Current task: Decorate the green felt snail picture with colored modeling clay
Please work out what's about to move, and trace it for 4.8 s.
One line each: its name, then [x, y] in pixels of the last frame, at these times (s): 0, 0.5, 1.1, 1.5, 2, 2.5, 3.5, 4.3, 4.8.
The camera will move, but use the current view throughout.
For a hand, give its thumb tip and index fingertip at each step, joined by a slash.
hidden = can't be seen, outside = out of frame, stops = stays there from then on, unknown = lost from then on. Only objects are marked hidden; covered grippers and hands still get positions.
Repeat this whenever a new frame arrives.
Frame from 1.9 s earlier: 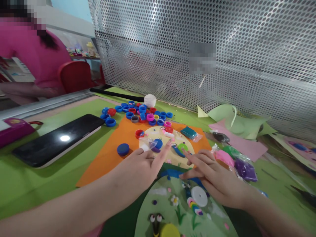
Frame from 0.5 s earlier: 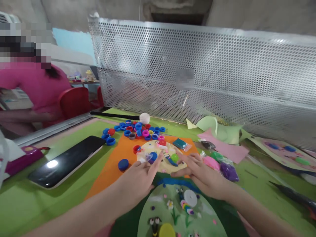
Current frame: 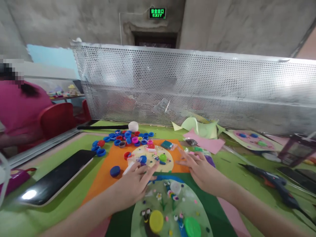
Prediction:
left hand: [145, 183]/[159, 162] [146, 183]/[157, 158] [146, 184]/[151, 153] [147, 184]/[149, 152] [147, 184]/[153, 154] [146, 183]/[158, 164] [147, 185]/[158, 166] [146, 183]/[159, 168] [147, 185]/[156, 162]
right hand: [192, 168]/[178, 149] [205, 179]/[193, 160] [203, 184]/[190, 167] [202, 185]/[189, 168] [202, 185]/[189, 169] [201, 186]/[189, 170] [200, 186]/[189, 171] [200, 186]/[189, 171] [202, 184]/[190, 169]

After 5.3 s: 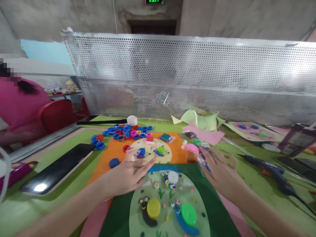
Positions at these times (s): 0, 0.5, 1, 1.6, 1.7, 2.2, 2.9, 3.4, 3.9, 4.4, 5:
blue clay in clear plastic bag: [206, 165] [207, 170] [208, 174] [210, 187] [210, 189] [204, 183] [211, 172] [202, 162] [193, 154] [193, 163] [149, 180]
left hand: [146, 174]/[157, 158] [146, 171]/[157, 157] [182, 176]/[186, 148] [189, 184]/[175, 142] [189, 185]/[173, 143] [185, 169]/[170, 149] [159, 159]/[154, 149] [155, 160]/[152, 155] [154, 160]/[151, 155] [159, 170]/[158, 153] unknown
right hand: [207, 164]/[200, 150] [205, 181]/[199, 160] [200, 179]/[193, 160] [196, 198]/[188, 166] [194, 200]/[187, 167] [195, 190]/[188, 163] [205, 161]/[199, 166] [160, 171]/[158, 162] [189, 154]/[189, 145] [193, 167]/[189, 152] [159, 184]/[155, 163]

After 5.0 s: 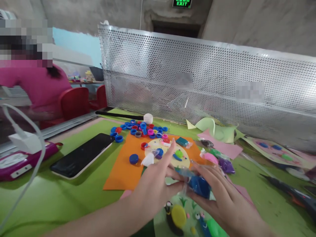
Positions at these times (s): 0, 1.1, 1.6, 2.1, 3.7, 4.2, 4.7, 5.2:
blue clay in clear plastic bag: [198, 186] [209, 189] [208, 194] [209, 186] [211, 204] [224, 185] [225, 181] [239, 181]
small piece of blue clay: hidden hidden hidden [175, 163] hidden hidden [226, 208] [195, 179]
right hand: [196, 191]/[192, 168] [199, 193]/[205, 168] [200, 197]/[200, 170] [196, 184]/[201, 157] [204, 184]/[202, 193] [218, 166]/[213, 172] [219, 163]/[216, 156] [196, 181]/[190, 184]

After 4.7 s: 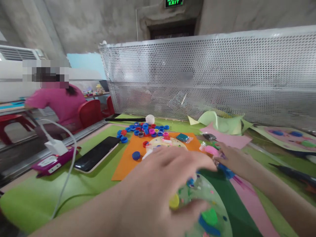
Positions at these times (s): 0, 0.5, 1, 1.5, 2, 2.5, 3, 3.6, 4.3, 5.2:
blue clay in clear plastic bag: [226, 171] [241, 169] stops
small piece of blue clay: [191, 182] [184, 167] [179, 170] [176, 165] [175, 162] [174, 162] [173, 162] hidden hidden hidden
left hand: [197, 198]/[210, 172] [180, 169]/[183, 146] [181, 169]/[182, 147] [168, 156]/[174, 152] [168, 160]/[178, 152] [167, 160]/[177, 149] [167, 162]/[177, 143] [167, 164]/[180, 149] [167, 163]/[181, 147] [167, 164]/[179, 144]
right hand: [216, 154]/[215, 147] [186, 169]/[182, 172] [182, 172]/[179, 178] [191, 159]/[187, 160] [180, 163]/[179, 166] [190, 160]/[178, 163] [195, 167]/[175, 155] [196, 165]/[181, 164] [196, 164]/[179, 159] [195, 163]/[177, 151]

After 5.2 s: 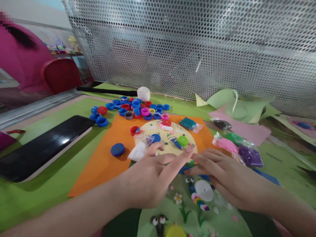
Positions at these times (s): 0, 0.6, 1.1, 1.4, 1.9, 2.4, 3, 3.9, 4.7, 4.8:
right hand: [211, 173]/[185, 153] [215, 174]/[185, 158] [212, 172]/[185, 156] [211, 170]/[186, 153] [218, 170]/[190, 148] [221, 167]/[203, 144] [221, 176]/[199, 154] [223, 174]/[204, 151] [212, 172]/[196, 147] [213, 172]/[197, 144]

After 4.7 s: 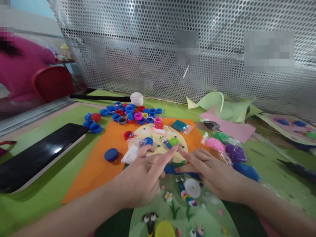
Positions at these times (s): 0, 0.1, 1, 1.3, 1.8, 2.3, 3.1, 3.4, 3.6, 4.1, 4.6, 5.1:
blue clay in clear plastic bag: [246, 171] [246, 171] [246, 171] [242, 164] [239, 165] [192, 169] [176, 167] [181, 169] [185, 166] [183, 175] [180, 175] [180, 182]
left hand: [155, 174]/[176, 147] [154, 174]/[175, 145] [148, 163]/[166, 133] [148, 162]/[166, 134] [164, 168]/[179, 142] [185, 200]/[188, 182] [174, 184]/[164, 220] [170, 179]/[163, 213] [163, 172]/[160, 177] [167, 180]/[131, 116] [172, 182]/[142, 123] [171, 190]/[135, 123]
right hand: [199, 170]/[183, 147] [200, 170]/[183, 145] [205, 172]/[181, 142] [239, 169]/[219, 143] [254, 182]/[243, 161] [190, 197]/[195, 177] [187, 182]/[193, 202] [178, 204]/[189, 163] [180, 189]/[176, 164] [180, 193]/[173, 169] [181, 192]/[170, 167] [177, 198]/[172, 185]

